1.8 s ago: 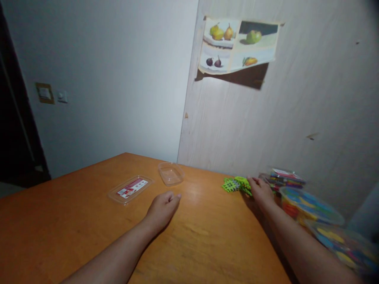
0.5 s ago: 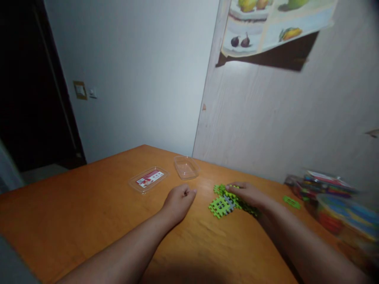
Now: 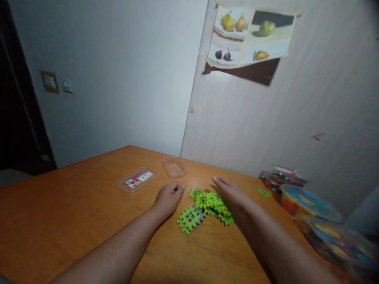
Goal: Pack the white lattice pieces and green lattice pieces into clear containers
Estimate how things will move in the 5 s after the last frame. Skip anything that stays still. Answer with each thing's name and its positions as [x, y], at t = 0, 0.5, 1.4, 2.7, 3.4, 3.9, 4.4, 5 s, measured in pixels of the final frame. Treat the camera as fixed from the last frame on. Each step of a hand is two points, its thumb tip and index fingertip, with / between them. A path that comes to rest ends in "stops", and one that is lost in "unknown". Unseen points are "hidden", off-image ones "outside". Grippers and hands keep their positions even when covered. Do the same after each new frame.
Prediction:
pile of green lattice pieces: [212, 202] [209, 209] [192, 217] [187, 224] stops
green lattice piece: [264, 192] hidden hidden [200, 200] [211, 201] [215, 198] [215, 199] hidden
green lattice piece: hidden hidden hidden hidden hidden [190, 202] [190, 198] [192, 192]
green window lattice piece: [191, 216] [171, 235] stops
gray-white lattice piece: [198, 209] [179, 224] stops
left hand: [185, 186]/[181, 195] [185, 187]/[182, 197] [192, 190]/[193, 196] [185, 193]/[186, 196] [187, 192]/[186, 195] [199, 214]/[196, 197] [194, 199]/[194, 198] [191, 181]/[194, 190]

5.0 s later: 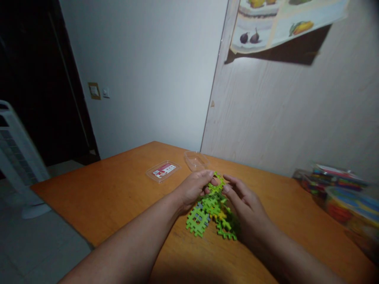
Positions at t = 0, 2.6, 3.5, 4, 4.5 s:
green lattice piece: [217, 183] [241, 193] [241, 193] hidden hidden
green lattice piece: hidden [207, 180] [244, 174] [243, 191] [242, 190]
left hand: [216, 173]/[218, 182] [211, 186]/[213, 184] [215, 177]/[213, 174] [211, 179]/[208, 180] [212, 186]/[210, 186]
right hand: [225, 189]/[221, 179] [235, 186]/[232, 180] [247, 179]/[248, 176] [243, 196]/[244, 187] unknown

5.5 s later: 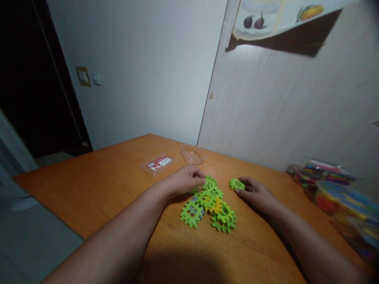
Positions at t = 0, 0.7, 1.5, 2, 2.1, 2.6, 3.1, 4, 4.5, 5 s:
green lattice piece: hidden hidden [207, 196] [207, 197] [206, 197] [204, 196] [207, 194] [213, 185] [239, 176] [236, 183]
left hand: [207, 184]/[205, 183] [200, 175]/[199, 175] [202, 180]/[200, 180] [210, 215]/[216, 192] [208, 214]/[215, 192] [204, 212]/[211, 194] [209, 207]/[212, 192] [210, 187]/[207, 175] [210, 175]/[206, 170] [211, 179]/[207, 177]

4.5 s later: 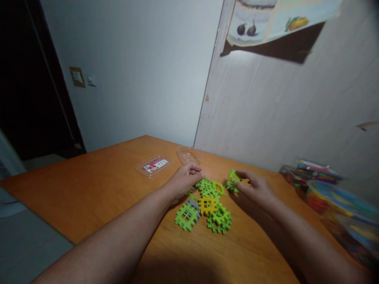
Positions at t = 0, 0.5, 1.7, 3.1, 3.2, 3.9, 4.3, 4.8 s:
green lattice piece: [235, 177] [231, 184] hidden hidden hidden hidden hidden hidden
green lattice piece: [221, 215] [221, 215] [230, 186] [235, 183] [236, 182] hidden hidden hidden
yellow lattice piece: [208, 206] [208, 206] [206, 209] [207, 192] [206, 189] [223, 184] [231, 181] hidden
green lattice piece: hidden hidden hidden hidden hidden [222, 213] [222, 213] [232, 184]
left hand: [206, 176]/[201, 172] [206, 180]/[202, 178] [204, 206]/[209, 198] [208, 190]/[205, 183] [209, 188]/[203, 181] [202, 177]/[199, 176] [207, 194]/[212, 186] [211, 205]/[216, 194]
right hand: [233, 184]/[232, 176] [235, 190]/[230, 185] [236, 194]/[230, 186] [218, 191]/[217, 182] [207, 200]/[208, 185] unknown

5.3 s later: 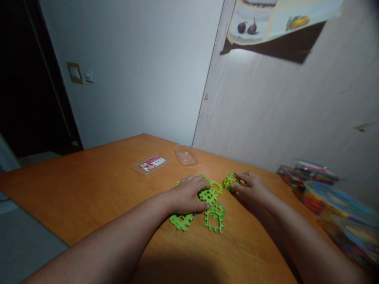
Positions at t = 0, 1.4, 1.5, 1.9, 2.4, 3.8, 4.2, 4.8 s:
green lattice piece: hidden [235, 175] [233, 176] [229, 180] stops
green arched lattice piece: [214, 220] [214, 220] [214, 220] [214, 220] [215, 213] [235, 206] stops
green lattice frame: hidden hidden hidden hidden hidden [211, 192] [223, 200] [223, 218]
left hand: [208, 208]/[212, 190] [197, 188]/[202, 181] [196, 188]/[201, 183] [196, 190]/[201, 184] [202, 198]/[209, 191] [209, 196]/[211, 185] [219, 204]/[217, 188] [203, 185]/[203, 183]
right hand: [232, 184]/[233, 175] [234, 183]/[233, 178] [233, 186]/[232, 180] [231, 184]/[231, 184] [220, 209]/[223, 207] [227, 205]/[226, 191] [221, 208]/[221, 188] [224, 229]/[219, 212]

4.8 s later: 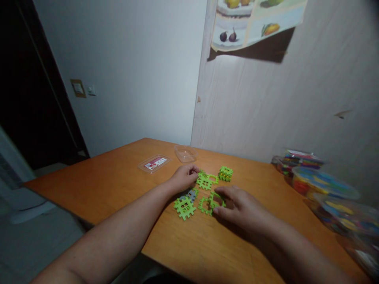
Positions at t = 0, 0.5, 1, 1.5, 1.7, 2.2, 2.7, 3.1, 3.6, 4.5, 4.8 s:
green lattice frame: [217, 201] [237, 176] [238, 174] [219, 197] [212, 206] [210, 206] stops
green window lattice piece: [185, 207] [185, 207] [185, 207] [185, 207] [185, 207] [185, 207] [213, 188] [231, 191] [228, 194] stops
gray-white lattice piece: [191, 195] [191, 195] [191, 195] [191, 195] [191, 195] [191, 195] [191, 195] [191, 195] [189, 195] [207, 193] [234, 184]
left hand: [200, 177]/[200, 176] [207, 220]/[212, 204] [213, 197]/[215, 199] [199, 182]/[203, 183] [195, 185]/[196, 187] [189, 184]/[187, 187] [187, 180]/[186, 184] [187, 192]/[188, 189] [189, 206]/[189, 192] [208, 185]/[205, 181] [201, 176]/[199, 174]
right hand: [218, 210]/[214, 197] [234, 182]/[234, 175] [235, 185]/[236, 176] [221, 203]/[218, 189] [215, 214]/[212, 200] [187, 220]/[194, 208] [215, 197]/[213, 187] [239, 195]/[232, 191] [228, 189]/[227, 184] [212, 199]/[209, 185] [234, 186]/[230, 182]

